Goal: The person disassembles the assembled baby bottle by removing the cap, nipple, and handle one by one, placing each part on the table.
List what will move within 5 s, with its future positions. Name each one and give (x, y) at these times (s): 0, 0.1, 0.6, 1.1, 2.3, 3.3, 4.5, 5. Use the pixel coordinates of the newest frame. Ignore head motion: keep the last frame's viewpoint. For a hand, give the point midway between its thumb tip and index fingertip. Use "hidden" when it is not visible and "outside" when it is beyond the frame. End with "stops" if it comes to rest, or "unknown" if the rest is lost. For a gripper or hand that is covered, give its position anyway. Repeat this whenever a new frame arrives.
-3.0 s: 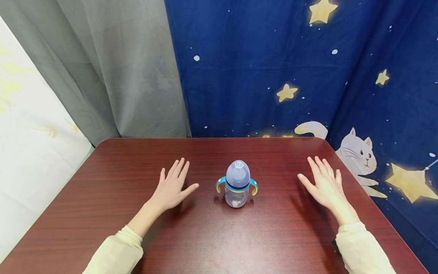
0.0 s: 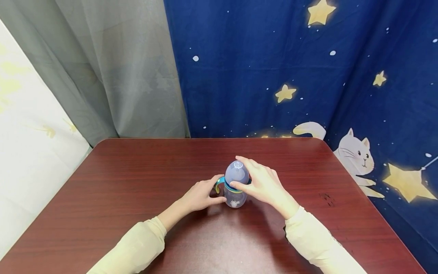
clear baby bottle with blue handles: (235, 197) (235, 197) (235, 198) (230, 201) (228, 201) (225, 205) (225, 206) (224, 209)
translucent dome bottle cap: (237, 173) (237, 173) (237, 173) (239, 175) (246, 176) (251, 190) (253, 196) (256, 198)
left hand: (222, 188) (222, 188) (222, 190) (223, 192) (228, 196) (227, 204) (227, 205) (226, 210)
right hand: (230, 171) (230, 171) (230, 172) (235, 174) (245, 176) (243, 193) (244, 198) (246, 201)

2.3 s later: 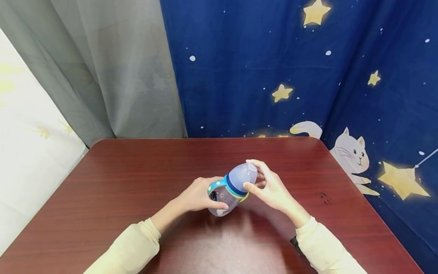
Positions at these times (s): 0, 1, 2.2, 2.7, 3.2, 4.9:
clear baby bottle with blue handles: (224, 199) (222, 204) (222, 204) (221, 208) (220, 209) hidden
translucent dome bottle cap: (243, 175) (248, 189) (250, 195) (252, 197) (253, 197) (273, 183)
left hand: (225, 195) (223, 202) (224, 203) (223, 208) (223, 209) unknown
right hand: (242, 175) (240, 192) (240, 197) (243, 199) (245, 201) (259, 187)

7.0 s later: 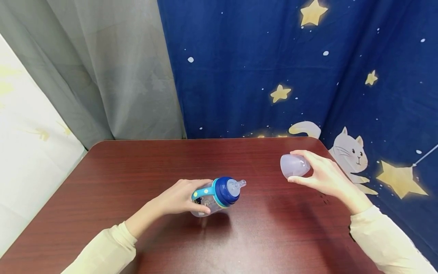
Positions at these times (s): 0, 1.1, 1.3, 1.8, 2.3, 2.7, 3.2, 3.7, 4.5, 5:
translucent dome bottle cap: (294, 166) (285, 177) (283, 178) stops
right hand: (287, 168) (279, 178) (277, 179) stops

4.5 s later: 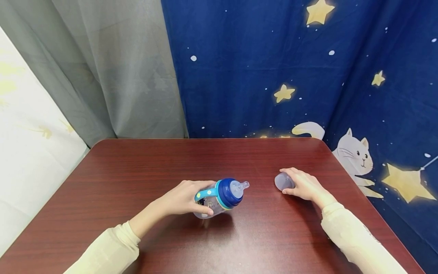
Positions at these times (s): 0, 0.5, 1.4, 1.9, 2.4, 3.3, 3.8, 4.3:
right hand: (278, 181) (278, 181) (280, 180) (285, 172) (290, 160) (246, 173) (233, 186) (233, 190)

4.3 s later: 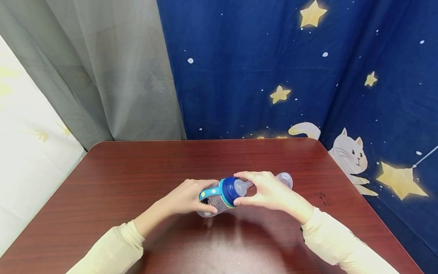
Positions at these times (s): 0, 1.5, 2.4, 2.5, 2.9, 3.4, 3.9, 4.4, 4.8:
bottle nipple with dark blue screw ring: (236, 190) (239, 193) (240, 194) (240, 194) (242, 192) (242, 194) (243, 196) (241, 182) (245, 186)
right hand: (230, 190) (232, 194) (233, 196) (233, 196) (233, 194) (234, 196) (236, 198) (235, 183) (235, 186)

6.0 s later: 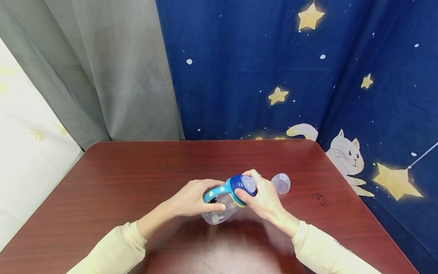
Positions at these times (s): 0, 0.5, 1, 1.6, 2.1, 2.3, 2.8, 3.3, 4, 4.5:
clear baby bottle with blue handles: (221, 205) (221, 206) (221, 211) (221, 215) (218, 206) stops
bottle nipple with dark blue screw ring: (245, 186) (244, 188) (247, 192) (246, 193) (243, 189) (243, 190) (241, 191) (242, 196) stops
left hand: (222, 196) (221, 200) (224, 203) (223, 205) (220, 197) (220, 199) stops
right hand: (235, 184) (235, 186) (238, 192) (236, 193) (235, 189) (235, 192) (237, 188) (235, 193) stops

